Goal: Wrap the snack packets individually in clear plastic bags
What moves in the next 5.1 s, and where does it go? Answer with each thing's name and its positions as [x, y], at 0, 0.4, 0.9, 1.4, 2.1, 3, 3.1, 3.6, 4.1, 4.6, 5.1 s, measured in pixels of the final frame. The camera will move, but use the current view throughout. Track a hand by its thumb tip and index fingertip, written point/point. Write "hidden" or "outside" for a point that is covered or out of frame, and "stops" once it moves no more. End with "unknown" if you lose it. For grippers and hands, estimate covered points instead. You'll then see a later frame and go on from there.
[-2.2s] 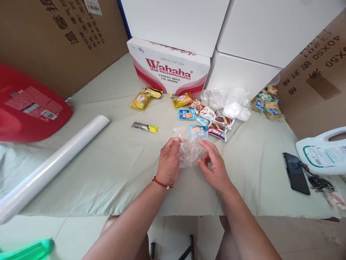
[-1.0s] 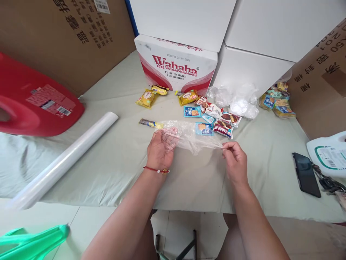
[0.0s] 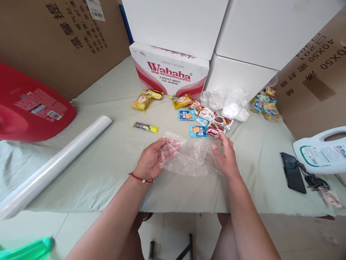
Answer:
clear plastic wrap sheet: [189, 157] [189, 162] [186, 146] [203, 155] [192, 156] [187, 154] [187, 154] [189, 154] [191, 153] [186, 162] [192, 166]
left hand: [166, 140]/[171, 140] [164, 138]/[168, 139] [155, 135]/[148, 134] [194, 154]/[191, 147] [171, 141]/[173, 145] [166, 136]/[166, 143] [164, 136]/[165, 142] [160, 136]/[162, 142] [157, 135]/[160, 140] [154, 140]/[155, 146] [164, 153]/[174, 157]
right hand: [212, 145]/[217, 130] [209, 151]/[210, 154] [220, 141]/[221, 145] [185, 166]/[180, 159] [188, 174]/[182, 166] [207, 144]/[207, 146] [209, 144]/[210, 145] [220, 140]/[220, 143] [225, 137]/[226, 143] [212, 152]/[216, 155] [213, 150]/[215, 153]

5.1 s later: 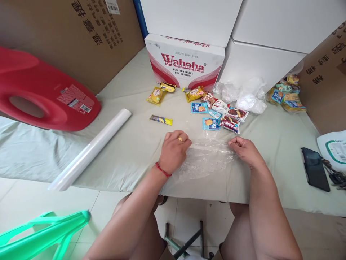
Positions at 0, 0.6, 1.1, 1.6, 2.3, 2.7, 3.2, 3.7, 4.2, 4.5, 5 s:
clear plastic wrap sheet: [207, 157] [212, 154] [211, 153] [206, 162] [204, 162] [200, 160] [193, 163] stops
blue snack packet: [199, 108] [199, 108] [199, 108] [199, 108] [199, 108] [199, 108] [197, 106] [201, 133] [189, 154] [192, 154] [192, 154]
yellow snack packet: [195, 94] [195, 94] [195, 94] [195, 94] [195, 94] [195, 94] [195, 94] [195, 94] [195, 94] [195, 94] [196, 113]
left hand: [180, 144]/[189, 148] [185, 144]/[186, 132] [184, 141]/[185, 133] [179, 139]/[182, 140] [193, 137]/[190, 126] [186, 138]/[183, 132] [185, 140]/[183, 130] [182, 138]/[183, 129] stops
right hand: [227, 142]/[229, 146] [239, 146]/[242, 151] [175, 183]/[173, 170] [155, 221]/[155, 195] [224, 141]/[226, 134] [219, 129]/[216, 132] [202, 114]/[199, 108] [204, 127]/[203, 130] [191, 165]/[186, 148] [198, 109]/[195, 104] unknown

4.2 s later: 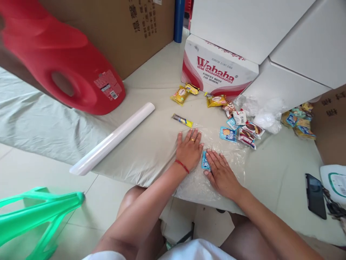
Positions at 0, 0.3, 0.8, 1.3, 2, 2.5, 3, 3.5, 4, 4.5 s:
yellow snack packet: [217, 101] [217, 101] [219, 122] [222, 157] [214, 151] [214, 161] [217, 161] [213, 159] stops
left hand: [203, 144]/[203, 133] [203, 144]/[202, 133] [201, 145]/[201, 134] [200, 144]/[200, 134] [195, 141]/[198, 134] [195, 134]/[197, 132] [216, 169]/[220, 166] [207, 170]/[217, 174] [204, 157]/[211, 156] [204, 172]/[214, 168]
right hand: [207, 171]/[205, 154] [221, 118]/[217, 112] unknown

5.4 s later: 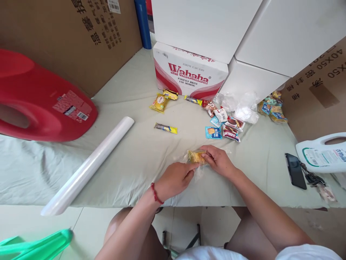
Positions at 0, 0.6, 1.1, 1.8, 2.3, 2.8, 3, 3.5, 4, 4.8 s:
clear plastic wrap sheet: [198, 160] [195, 158] [194, 155] [195, 152] [199, 156] [201, 158] [201, 158] [194, 154] [204, 159] [207, 164]
yellow snack packet: [197, 157] [198, 157] [198, 157] [200, 157] [202, 159] [202, 158] [202, 160] [196, 156] [204, 159] [205, 160]
left hand: [194, 172]/[200, 165] [175, 150]/[174, 159] [180, 135]/[176, 137] [197, 156]/[199, 153] [198, 154]/[197, 142] [198, 158]/[197, 142] [199, 158]/[201, 151] [185, 140]/[175, 144] [195, 152]/[199, 151] [207, 161]/[200, 155]
right hand: [203, 154]/[198, 152] [203, 153]/[202, 157] [206, 154]/[203, 157] [203, 161]/[205, 155] [206, 159]/[206, 156] [208, 151]/[207, 155] [212, 151]/[210, 151] [200, 160]/[196, 151] [201, 161]/[196, 152] [217, 171]/[217, 172]

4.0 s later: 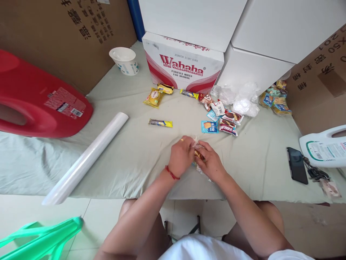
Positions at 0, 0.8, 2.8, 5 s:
clear plastic wrap sheet: [198, 154] [202, 159] [279, 114] [280, 112]
yellow snack packet: [198, 154] [199, 154] [277, 117] [278, 112]
left hand: [189, 146]/[193, 146] [202, 156]/[195, 150] [213, 160]/[214, 162] [182, 164]/[188, 165]
right hand: [195, 156]/[190, 146] [212, 166]/[212, 167] [276, 114]/[276, 116] [150, 91]/[154, 94]

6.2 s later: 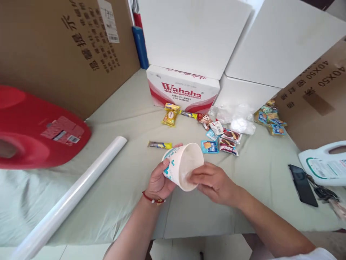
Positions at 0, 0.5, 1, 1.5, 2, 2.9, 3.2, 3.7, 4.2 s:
white paper cup: [184, 166] [200, 177] [185, 159] [190, 158] [255, 174] [280, 115] stops
crumpled white plastic wad: [189, 176] [218, 155] [245, 136] [239, 111] [237, 107] stops
left hand: [167, 155]/[180, 145] [199, 168]/[200, 157] [176, 152]/[181, 150] [176, 149]/[187, 147] [201, 164]/[208, 172] [194, 179]/[191, 182] [200, 171]/[203, 167] [195, 179]/[200, 182] [198, 171]/[202, 175]
right hand: [198, 187]/[186, 182] [201, 192]/[191, 172] [239, 143]/[246, 132] [242, 124]/[237, 118] [267, 188]/[265, 188] [260, 160]/[259, 164] [244, 139]/[256, 150] [236, 111]/[239, 109] [242, 113]/[242, 116]

